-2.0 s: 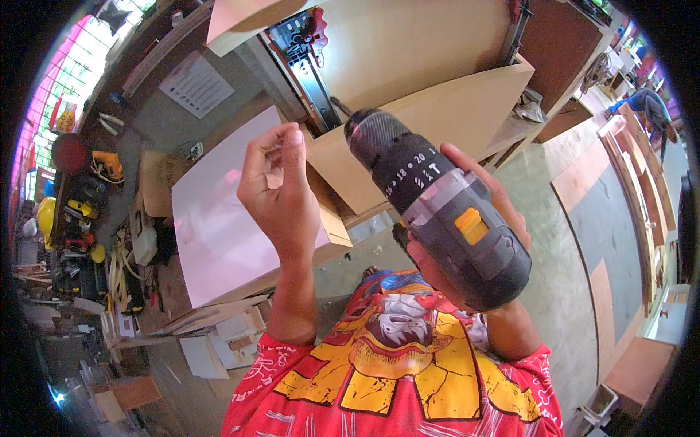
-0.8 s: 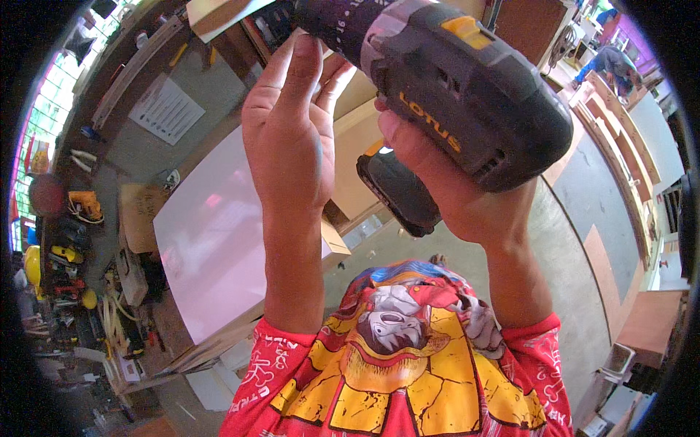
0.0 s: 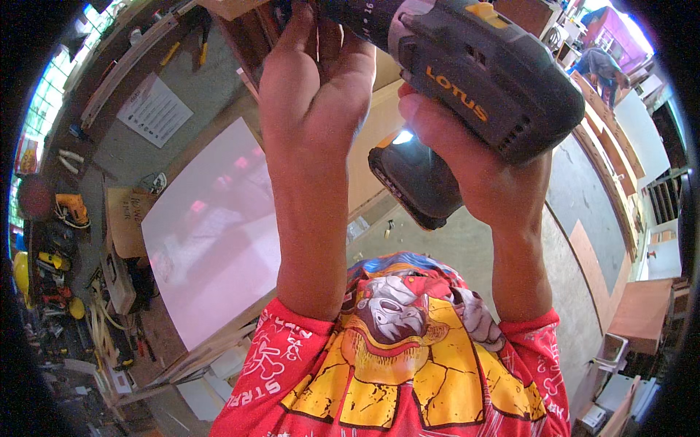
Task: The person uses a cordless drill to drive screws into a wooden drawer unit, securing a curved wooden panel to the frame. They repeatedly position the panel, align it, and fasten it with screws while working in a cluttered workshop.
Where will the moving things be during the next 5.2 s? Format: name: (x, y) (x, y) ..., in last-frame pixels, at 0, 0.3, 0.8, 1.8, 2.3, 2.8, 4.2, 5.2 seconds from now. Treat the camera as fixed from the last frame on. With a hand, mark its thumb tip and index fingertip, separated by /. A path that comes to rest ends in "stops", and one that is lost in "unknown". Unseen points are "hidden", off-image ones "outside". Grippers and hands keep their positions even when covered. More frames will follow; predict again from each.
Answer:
grey and black cordless drill: (465, 82) (457, 88) (423, 105) (405, 246) (406, 252) (417, 255) (404, 248) (413, 253)
left hand: (291, 14)/outside (271, 23)/(284, 1) (224, 35)/(234, 11) (240, 190)/(256, 176) (251, 188)/(271, 178) (266, 174)/(291, 158) (184, 42)/(128, 47) (164, 48)/(130, 35)
right hand: (414, 107)/(420, 71) (399, 122)/(404, 78) (363, 155)/(377, 57) (388, 280)/(383, 192) (390, 270)/(389, 198) (387, 294)/(396, 207) (385, 282)/(386, 207) (393, 291)/(394, 216)

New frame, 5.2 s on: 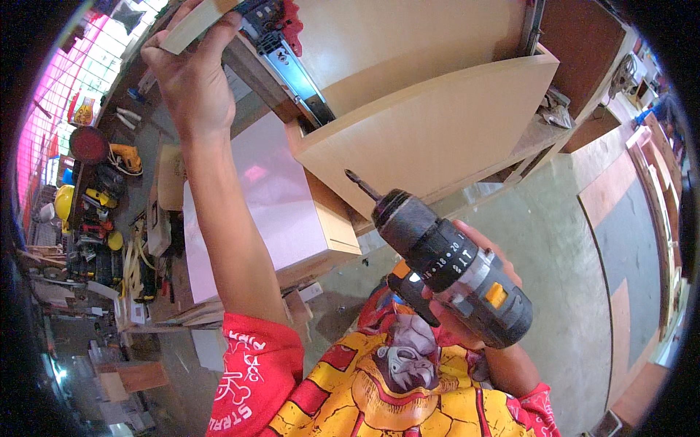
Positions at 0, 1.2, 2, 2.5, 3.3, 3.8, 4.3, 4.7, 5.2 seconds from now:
grey and black cordless drill: (459, 275) (452, 271) (450, 273) (442, 280) (439, 278) (439, 280) (443, 284) (449, 269) (456, 271)
left hand: (226, 19)/(191, 4) (232, 11)/(175, 12) (229, 14)/(177, 17) (223, 16)/(171, 21) (243, 16)/(197, 9) (255, 29)/(215, 3) (212, 100)/(196, 121) (266, 143)/(277, 158) (294, 153)/(307, 135)
right hand: (428, 309)/(451, 231) (419, 304)/(443, 228) (418, 305)/(442, 234) (418, 305)/(441, 241) (413, 307)/(428, 242) (415, 308)/(432, 240) (406, 315)/(433, 236) (412, 300)/(434, 223) (416, 309)/(440, 225)

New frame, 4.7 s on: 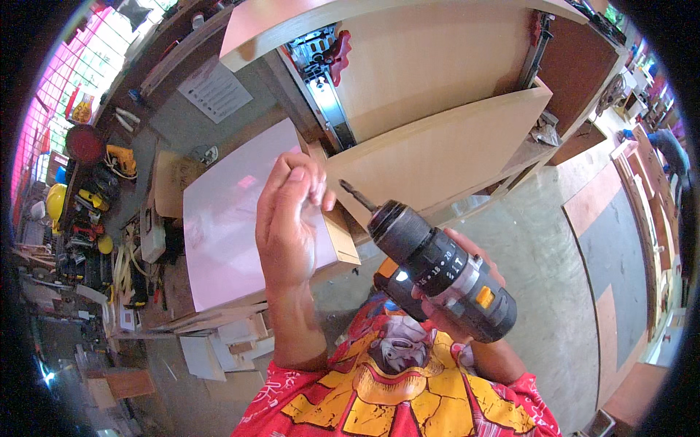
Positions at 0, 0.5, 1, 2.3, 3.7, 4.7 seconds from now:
grey and black cordless drill: (448, 277) (455, 279) (458, 278) (488, 258) (487, 250) (489, 259)
small metal screw: hidden (338, 173) (348, 192) (366, 118) (369, 116) (384, 123)
left hand: (299, 167)/(308, 181) (324, 178)/(335, 162) (344, 185)/(348, 186) (284, 37)/(222, 35) (273, 50)/(266, 23) (294, 37)/outside
right hand: (416, 306)/(435, 239) (420, 313)/(441, 241) (423, 309)/(443, 239) (444, 296)/(473, 219) (448, 279)/(462, 206) (455, 296)/(479, 213)

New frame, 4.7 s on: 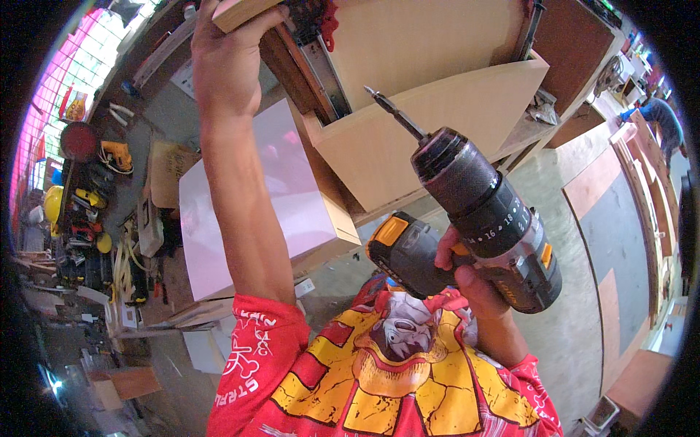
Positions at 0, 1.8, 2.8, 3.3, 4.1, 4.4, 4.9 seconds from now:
grey and black cordless drill: (487, 229) (484, 203) (456, 139) (453, 131) (456, 125) (460, 123) (491, 113)
small metal screw: (369, 90) (357, 53) (335, 6) hidden hidden hidden hidden
left hand: (275, 12)/outside (284, 13)/outside (302, 4)/outside (311, 5)/outside (315, 5)/outside (314, 9)/outside outside
right hand: (451, 270)/(475, 182) (443, 240)/(442, 184) (410, 171)/(416, 126) (405, 164)/(413, 115) (403, 164)/(424, 99) (405, 169)/(441, 79) (434, 164)/(447, 93)

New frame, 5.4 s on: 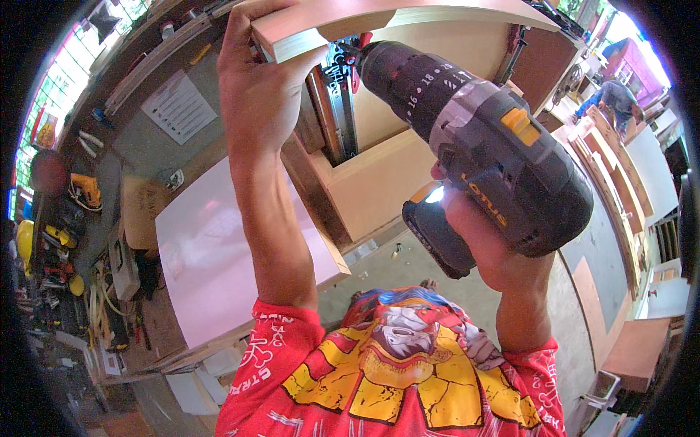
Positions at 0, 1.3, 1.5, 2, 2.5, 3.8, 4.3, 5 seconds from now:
grey and black cordless drill: (490, 153) (508, 173) (516, 188) (517, 211) (504, 229) (471, 285) (463, 284) (461, 275)
left hand: (319, 42)/(297, 3) (318, 47)/(274, 14) (324, 47)/(277, 11) (310, 52)/(268, 10) (297, 68)/(262, 13) (331, 122)/(275, 63) (336, 132)/(272, 66) (310, 103)/(274, 44)
right hand: (446, 194)/(448, 147) (445, 224)/(495, 144) (455, 234)/(527, 151) (465, 235)/(527, 160) (456, 234)/(502, 168) (476, 282)/(479, 259) (470, 278)/(468, 252) (434, 282)/(472, 175)

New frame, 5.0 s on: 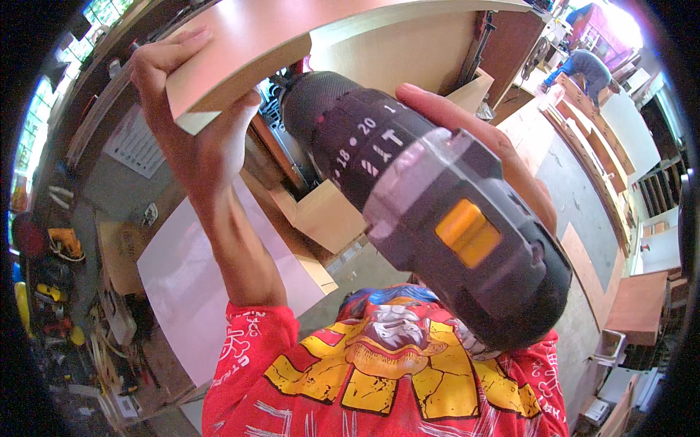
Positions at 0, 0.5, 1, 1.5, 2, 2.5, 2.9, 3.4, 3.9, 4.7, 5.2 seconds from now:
grey and black cordless drill: (432, 208) (397, 139) (429, 223) (390, 255) (385, 272) (389, 277) (413, 253) (440, 237) (436, 238) (441, 226) (433, 218)
left hand: (249, 82)/(200, 37) (242, 64)/(201, 31) (207, 72)/(167, 46) (176, 147)/(149, 130) (251, 151)/(233, 132) (219, 134)/(212, 114) (197, 164)/(194, 159) (223, 118)/(203, 98) (222, 70)/(170, 94) (255, 78)/(191, 90) (252, 57)/(196, 93)
right hand: (404, 224)/(411, 90) (380, 204)/(370, 72) (406, 241)/(416, 164) (395, 276)/(375, 219) (390, 304)/(369, 248) (401, 293)/(381, 262) (413, 254)/(400, 241) (438, 258)/(433, 231) (437, 257)/(429, 225) (445, 245)/(432, 213) (437, 235)/(422, 208)

